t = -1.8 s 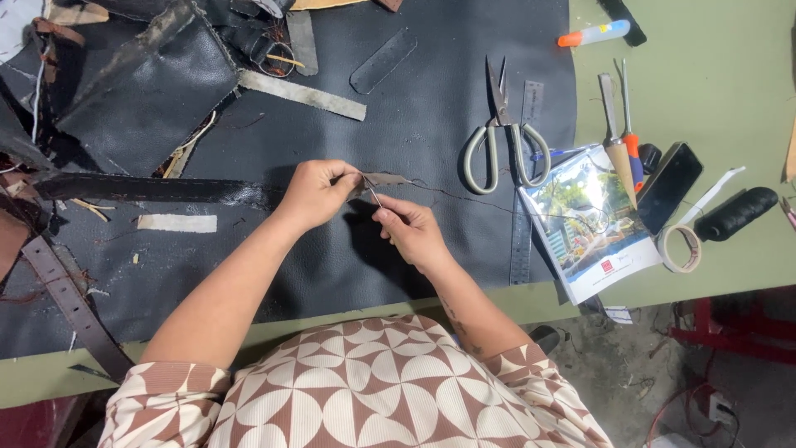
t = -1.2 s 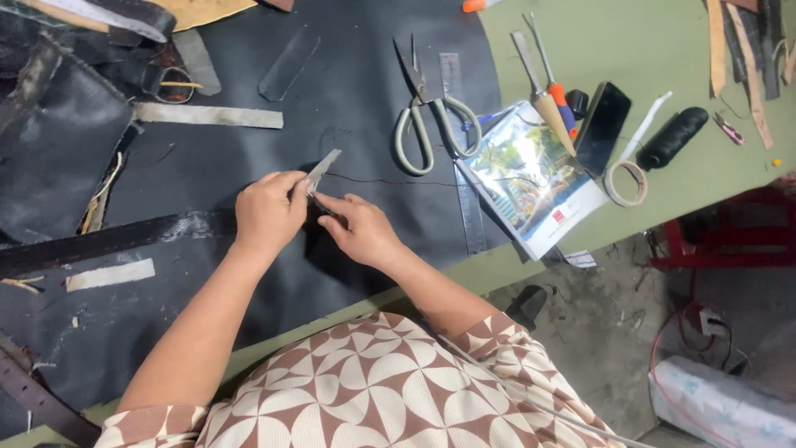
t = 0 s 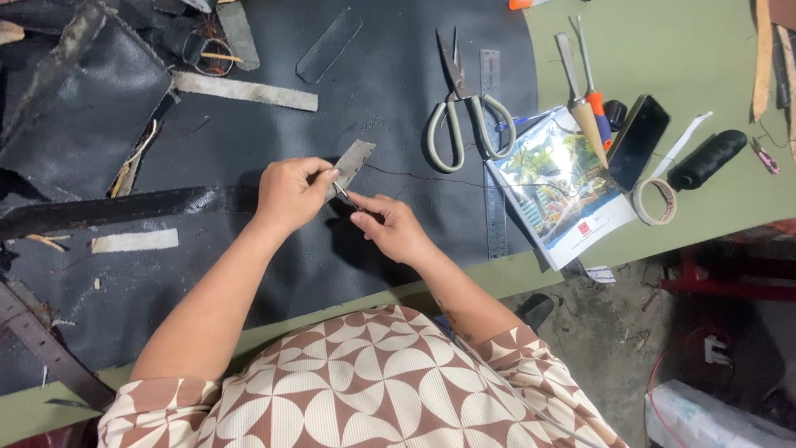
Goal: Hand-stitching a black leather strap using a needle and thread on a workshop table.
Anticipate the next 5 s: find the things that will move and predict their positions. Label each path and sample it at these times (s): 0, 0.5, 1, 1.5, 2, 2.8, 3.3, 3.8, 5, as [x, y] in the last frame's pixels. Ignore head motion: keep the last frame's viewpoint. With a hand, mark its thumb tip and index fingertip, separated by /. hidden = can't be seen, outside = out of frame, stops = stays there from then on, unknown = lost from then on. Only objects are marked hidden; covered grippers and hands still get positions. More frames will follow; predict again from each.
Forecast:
black leather strap: [187, 200] [182, 201] [185, 204] [187, 205] [187, 205] [187, 204] [186, 202] [189, 200] [281, 142]
wooden-handled stitching awl: [363, 213] [371, 232] [369, 214] [370, 210] [368, 209] [412, 197] [561, 187] hidden [405, 228]
dark brown thread: [429, 177] [429, 177] [429, 177] [429, 177] [429, 177] [377, 180] [413, 161] [299, 116] [299, 116]
left hand: [328, 170]/[335, 172] [325, 165]/[331, 157] [323, 187]/[325, 160] [320, 186]/[329, 172] [319, 186]/[329, 172] [321, 182]/[328, 175] [316, 176]/[321, 181] [321, 177]/[335, 172] [396, 234]/[412, 233]
right hand: [355, 215]/[350, 194] [357, 217]/[351, 195] [358, 214]/[355, 192] [359, 216]/[354, 194] [355, 215]/[352, 194] [411, 202]/[401, 179] [593, 168]/[603, 176] [759, 231]/[771, 209] [377, 179]/[362, 164]

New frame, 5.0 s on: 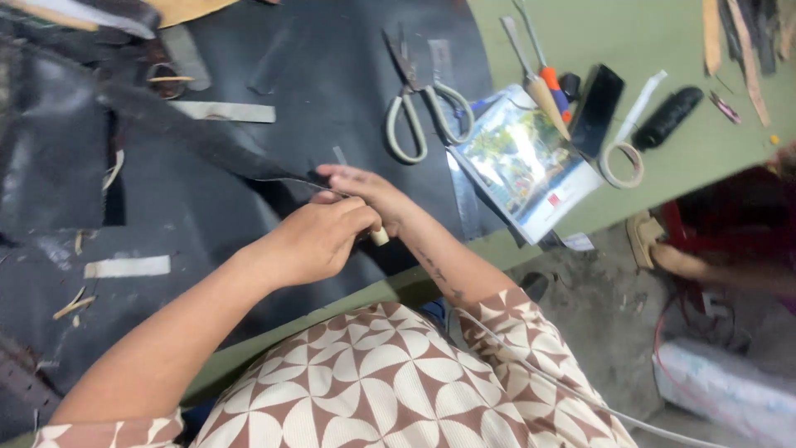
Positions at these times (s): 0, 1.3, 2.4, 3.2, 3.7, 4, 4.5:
black leather strap: [230, 156] [338, 112] [350, 115] [350, 117] [346, 103] [345, 99] [343, 108]
wooden-handled stitching awl: [372, 224] [346, 197] [314, 202] [313, 202] [309, 198] [309, 203] [302, 204]
left hand: [356, 230]/[372, 226] [262, 174]/[241, 155] [265, 170]/[267, 159] [266, 167]/[266, 164] [269, 157]/[271, 155] [273, 161]/[273, 162] [271, 162]/[274, 165]
right hand: [336, 179]/[321, 167] [338, 198]/[337, 162] [312, 208]/[299, 184] [314, 209]/[302, 185] [312, 204]/[299, 182] [308, 207]/[298, 185] [300, 208]/[290, 182]

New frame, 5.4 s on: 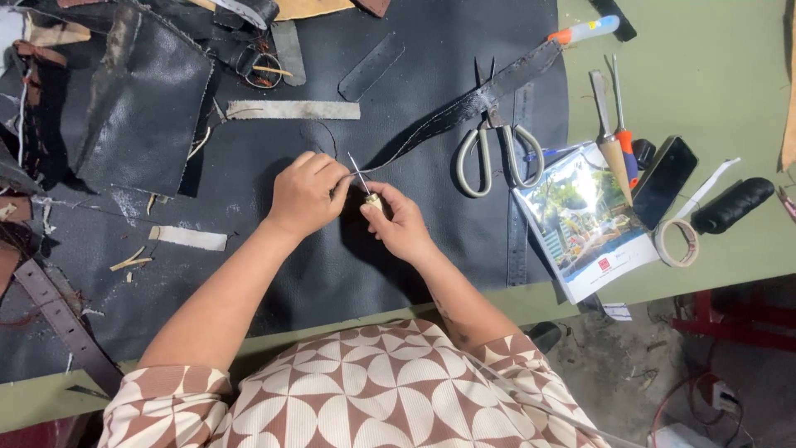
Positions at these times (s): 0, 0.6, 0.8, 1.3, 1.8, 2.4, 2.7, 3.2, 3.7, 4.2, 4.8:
black leather strap: [423, 129] [429, 134] [433, 121] [427, 119] [438, 115] [427, 120] [431, 116] [433, 114] [434, 130] [435, 125] [419, 136]
wooden-handled stitching awl: [373, 202] [378, 202] [384, 199] [382, 198] [391, 203] [376, 205] [389, 221] [383, 215] [381, 209] [389, 219] [365, 218]
dark brown thread: [326, 129] [322, 128] [330, 158] [331, 211] [341, 173] [348, 144] [348, 144] [348, 144] [347, 209] [295, 184] [109, 220]
left hand: [344, 173]/[343, 177] [346, 188]/[338, 180] [303, 223]/[308, 209] [147, 224]/[149, 203] [345, 233]/[357, 222] [190, 227]/[190, 208] [370, 212]/[352, 171] [360, 184]/[368, 167] [353, 179]/[358, 185] [133, 238]/[140, 233] [257, 197]/[260, 187]
right hand: [364, 207]/[361, 187] [369, 206]/[365, 187] [379, 203]/[374, 186] [375, 204]/[369, 190] [387, 210]/[382, 190] [373, 213]/[366, 194] [390, 211]/[377, 195] [381, 215]/[376, 197] [379, 212]/[373, 199] [384, 202]/[379, 190] [356, 222]/[356, 201]

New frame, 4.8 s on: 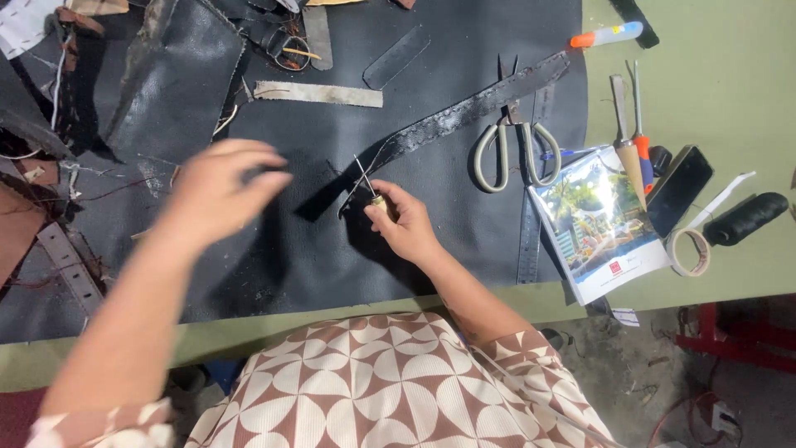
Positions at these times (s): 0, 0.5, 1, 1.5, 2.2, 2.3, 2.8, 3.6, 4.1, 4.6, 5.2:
black leather strap: [438, 126] [442, 119] [442, 119] [442, 119] [455, 140] [454, 140] [444, 133] [445, 127] [436, 130] [445, 134] [444, 142]
wooden-handled stitching awl: [379, 204] [381, 206] [380, 207] [379, 197] [378, 198] [377, 198] [384, 205] [392, 215] [400, 207] [400, 189] [401, 202]
dark brown thread: [137, 183] [219, 175] [221, 171] [215, 172] [215, 172] [215, 172] [220, 173] [221, 173] [219, 177] [231, 190] [246, 186]
left hand: [278, 173]/[281, 164] [353, 198]/[369, 182] [344, 153]/[349, 154] [369, 185]/[361, 162] [366, 173]/[363, 166] [363, 168]/[364, 168] [360, 165]/[362, 172] [362, 167]/[364, 176] [356, 170]/[361, 170] [363, 201]/[365, 198] [364, 200]/[369, 199]
right hand: [371, 208]/[372, 187] [373, 209]/[371, 186] [370, 210]/[368, 186] [374, 199]/[369, 178] [371, 197]/[368, 174] [371, 199]/[368, 174] [381, 209]/[375, 182] [390, 223]/[382, 193] [391, 209]/[392, 187] [383, 191]/[385, 186] [385, 202]/[387, 199]

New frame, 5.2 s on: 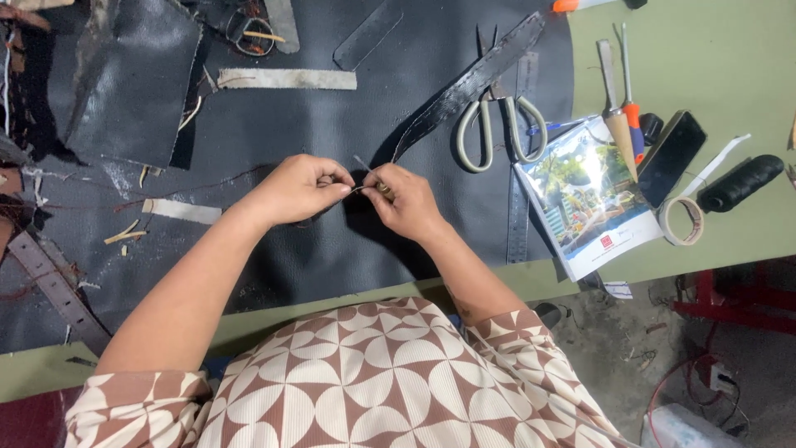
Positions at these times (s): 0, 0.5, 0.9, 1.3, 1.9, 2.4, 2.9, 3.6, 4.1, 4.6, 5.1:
wooden-handled stitching awl: [383, 189] [387, 187] [391, 186] [389, 188] [386, 191] [380, 184] [391, 178] [374, 209] stops
dark brown thread: [218, 183] [220, 182] [232, 145] [223, 145] stops
left hand: [344, 189]/[350, 188] [333, 176]/[344, 176] [176, 132]/[174, 129] [267, 161]/[271, 146] [351, 190]/[359, 181] [337, 176]/[349, 171] [335, 178]/[334, 177] [329, 176]/[332, 173] [331, 177]/[334, 175] [336, 192]/[340, 197] [337, 180]/[342, 179]
right hand: [366, 190]/[368, 186] [366, 186]/[368, 183] [371, 185]/[370, 176] [371, 184]/[372, 184] [375, 185]/[371, 188] [367, 184]/[364, 179] [367, 174]/[371, 156] [371, 207]/[360, 193] stops

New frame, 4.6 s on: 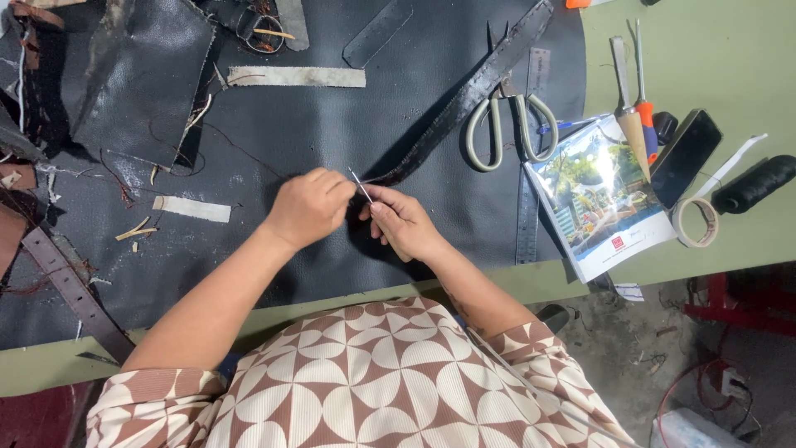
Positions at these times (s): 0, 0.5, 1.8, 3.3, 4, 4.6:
black leather strap: [435, 132] [433, 127] [428, 116] [430, 123] stops
wooden-handled stitching awl: [377, 212] [381, 210] [384, 234] [392, 239] stops
left hand: [342, 190]/[346, 194] [343, 178]/[348, 177] [364, 196]/[356, 184] [348, 171]/[351, 175] [350, 173]/[354, 175] [357, 176]/[357, 178]
right hand: [374, 205]/[359, 188] [378, 204]/[364, 187] [374, 204]/[369, 174] [380, 219]/[366, 192] [381, 220]/[371, 195] [385, 219]/[373, 194]

